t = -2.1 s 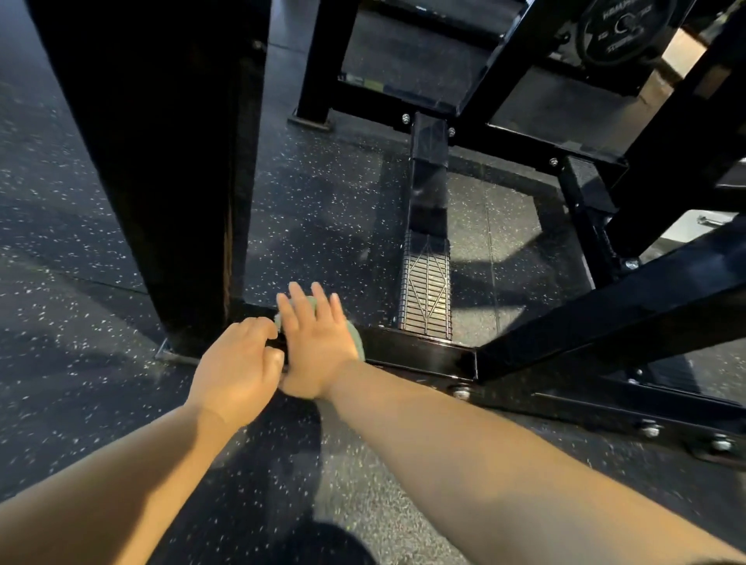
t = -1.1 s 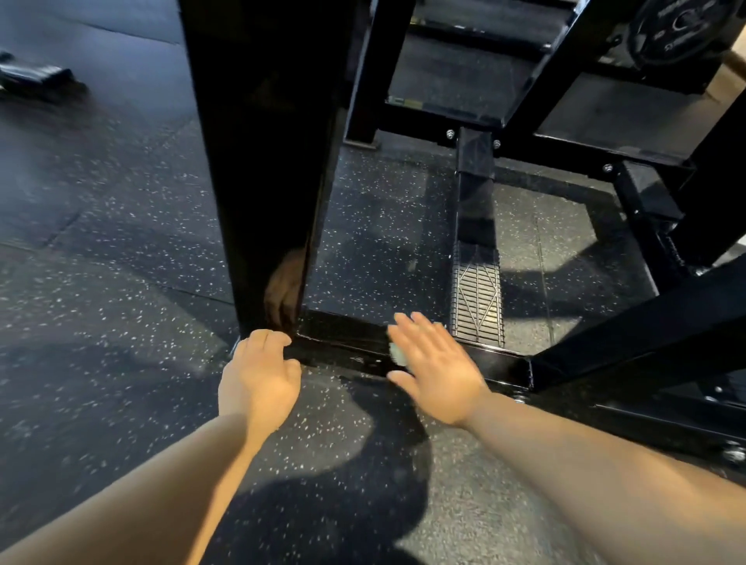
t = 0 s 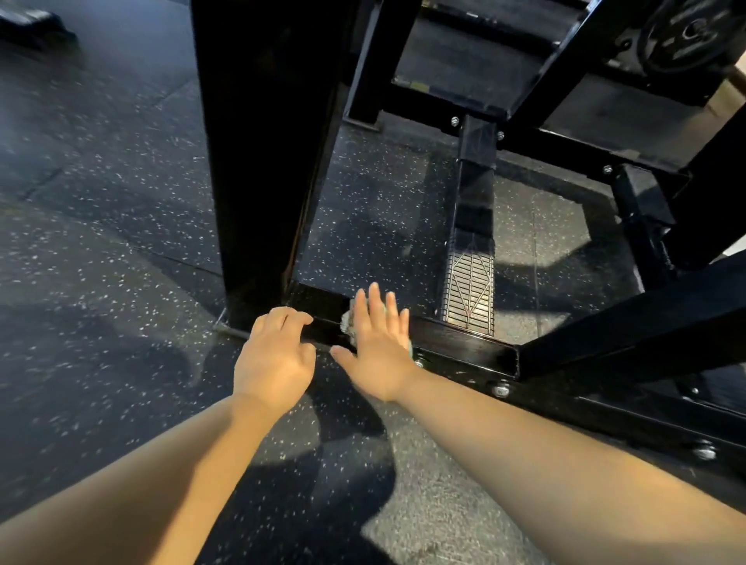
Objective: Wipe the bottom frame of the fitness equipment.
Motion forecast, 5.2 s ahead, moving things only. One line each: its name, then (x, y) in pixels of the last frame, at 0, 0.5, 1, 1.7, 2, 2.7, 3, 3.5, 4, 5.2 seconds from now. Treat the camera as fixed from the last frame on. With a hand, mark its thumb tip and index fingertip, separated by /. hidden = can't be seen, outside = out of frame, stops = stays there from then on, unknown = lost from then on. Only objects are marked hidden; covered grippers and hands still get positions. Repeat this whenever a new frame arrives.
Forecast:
green cleaning rag: (353, 323) (379, 334) (350, 326) (331, 318) (382, 330) (401, 341) (290, 295) (458, 355) (423, 346) (480, 378)
left hand: (302, 334)/(306, 307) (305, 338)/(313, 309) (304, 333)/(305, 296) (288, 321)/(298, 296) (291, 332)/(300, 304) (277, 337)/(288, 318) (280, 341)/(283, 309) (341, 343)/(349, 307) (357, 355)/(358, 309) (368, 345)/(372, 322)
right hand: (337, 341)/(361, 287) (403, 391)/(369, 316) (353, 356)/(351, 289) (328, 339)/(331, 276) (378, 366)/(390, 306) (395, 371)/(416, 308) (296, 312)/(300, 265) (457, 369)/(450, 307) (432, 370)/(419, 304) (486, 397)/(477, 348)

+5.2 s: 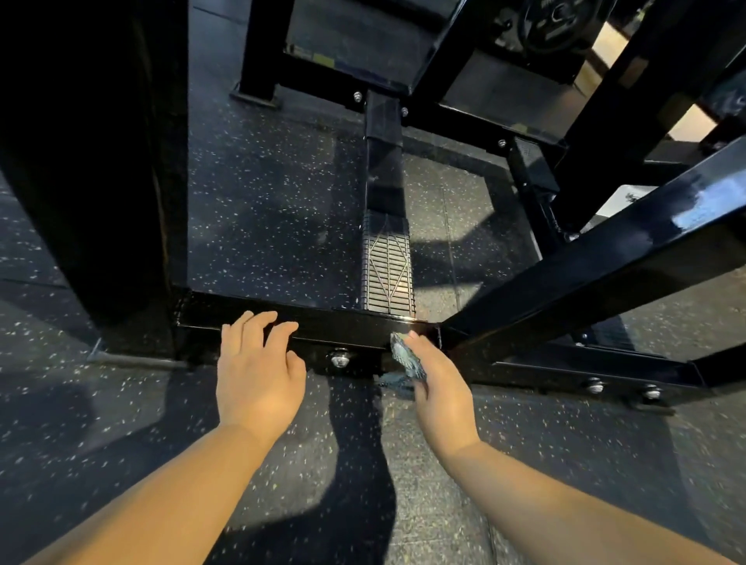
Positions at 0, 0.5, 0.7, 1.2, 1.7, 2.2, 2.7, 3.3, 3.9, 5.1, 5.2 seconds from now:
green cleaning rag: (406, 362) (361, 343) (361, 349) (380, 353) (371, 345) (386, 329) (401, 314) (343, 321) (136, 344) outside outside
left hand: (285, 349)/(287, 323) (293, 345)/(306, 311) (292, 347)/(308, 310) (298, 350)/(312, 306) (301, 354)/(311, 309) (284, 355)/(302, 311) (248, 342)/(253, 314) (168, 351)/(168, 327) (70, 265)/(104, 228) outside outside
right hand: (413, 380)/(400, 333) (375, 318)/(391, 366) (383, 308)/(392, 362) (368, 317)/(399, 371) (357, 318)/(400, 351) (351, 310)/(366, 300) (371, 340)/(400, 318) (336, 355)/(346, 317) (195, 293)/(200, 272) unknown

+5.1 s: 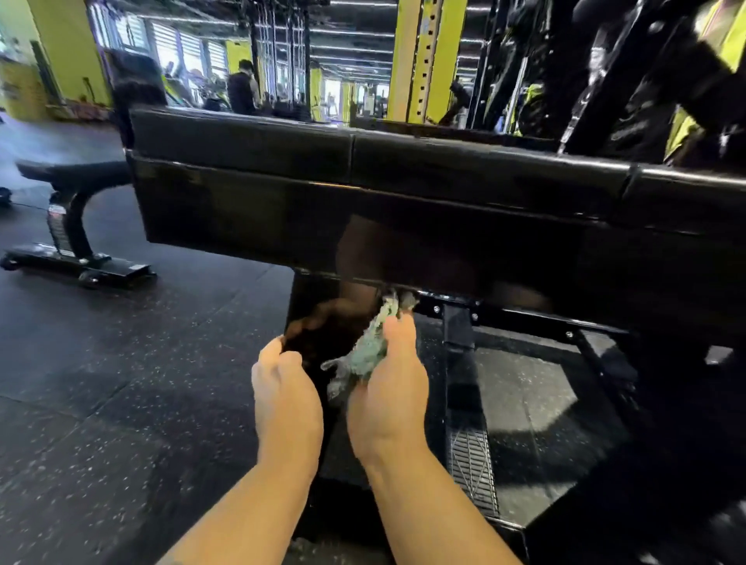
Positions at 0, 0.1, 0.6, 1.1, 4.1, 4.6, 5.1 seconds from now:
green cleaning rag: (367, 347) (379, 323) (501, 314) outside (522, 513) outside outside
left hand: (295, 352)/(302, 324) (297, 347)/(294, 326) (409, 345)/(430, 310) outside (508, 537)/(498, 510) (556, 546)/(542, 510) outside
right hand: (371, 319)/(355, 310) (413, 295)/(401, 291) (527, 315)/(507, 294) (737, 352)/(717, 343) (720, 490)/(700, 476) outside outside

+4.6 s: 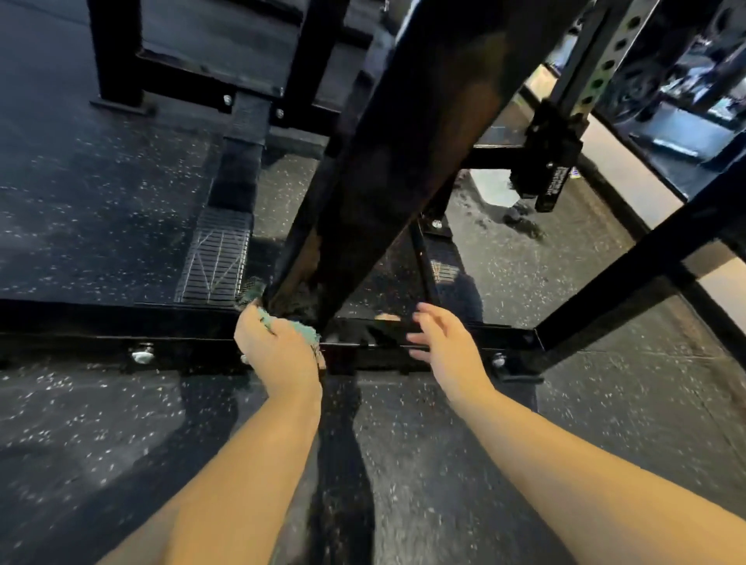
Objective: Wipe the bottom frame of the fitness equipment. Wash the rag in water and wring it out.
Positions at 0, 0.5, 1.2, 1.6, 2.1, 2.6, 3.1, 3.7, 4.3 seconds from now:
green cleaning rag: (291, 330) (352, 352) (484, 314) (479, 328) (478, 298) (693, 197) outside outside outside
left hand: (264, 317)/(261, 289) (366, 364)/(338, 342) (509, 350)/(502, 319) (471, 356)/(486, 342) (507, 274)/(505, 267) (738, 143)/(664, 159) outside outside outside
right hand: (424, 312)/(414, 305) (463, 322)/(457, 308) (562, 333)/(554, 343) (520, 344)/(516, 353) (481, 299)/(477, 284) (745, 208)/(718, 191) outside outside outside

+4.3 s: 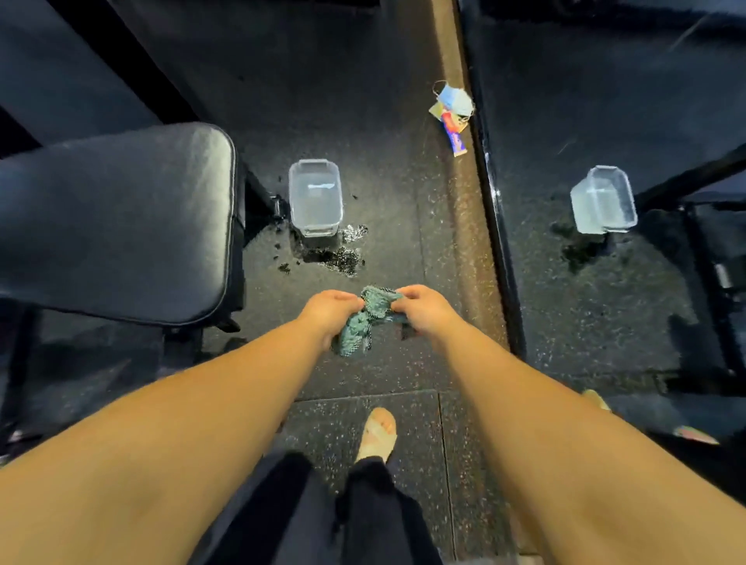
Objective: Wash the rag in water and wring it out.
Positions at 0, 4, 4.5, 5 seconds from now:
green cleaning rag: (369, 317) (300, 183) (319, 206) (316, 208)
right hand: (391, 305)/(388, 300) (290, 184)/(302, 189) (309, 196)/(315, 198) (307, 192)/(311, 190)

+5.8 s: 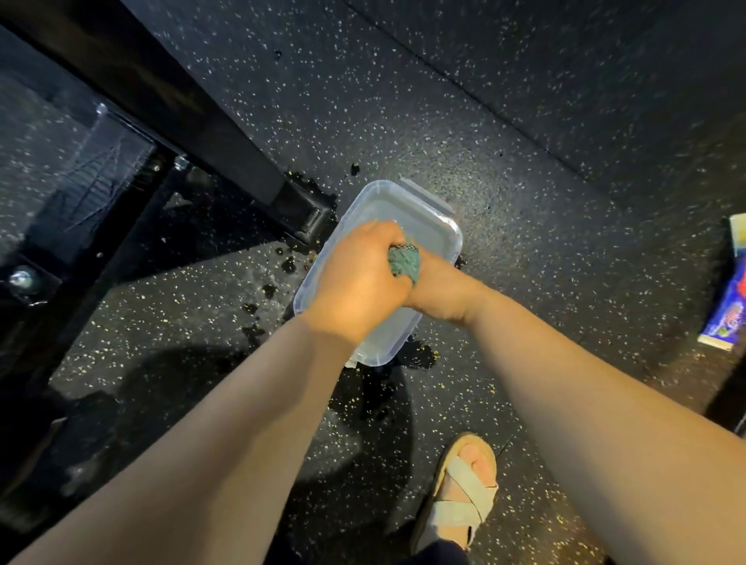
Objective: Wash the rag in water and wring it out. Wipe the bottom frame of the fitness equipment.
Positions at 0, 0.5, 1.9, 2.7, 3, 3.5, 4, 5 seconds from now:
green cleaning rag: (403, 261) (382, 264) hidden hidden (382, 284) (402, 471) hidden hidden
left hand: (396, 262)/(401, 231) (391, 280)/(363, 246) (361, 299)/(371, 299) (372, 294)/(379, 280) (361, 304)/(360, 269) (399, 530)/(392, 430) unknown
right hand: (369, 312)/(365, 273) (380, 268)/(372, 253) (390, 300)/(378, 300) (390, 346)/(390, 326) (370, 315)/(374, 275) (401, 522)/(432, 419) unknown

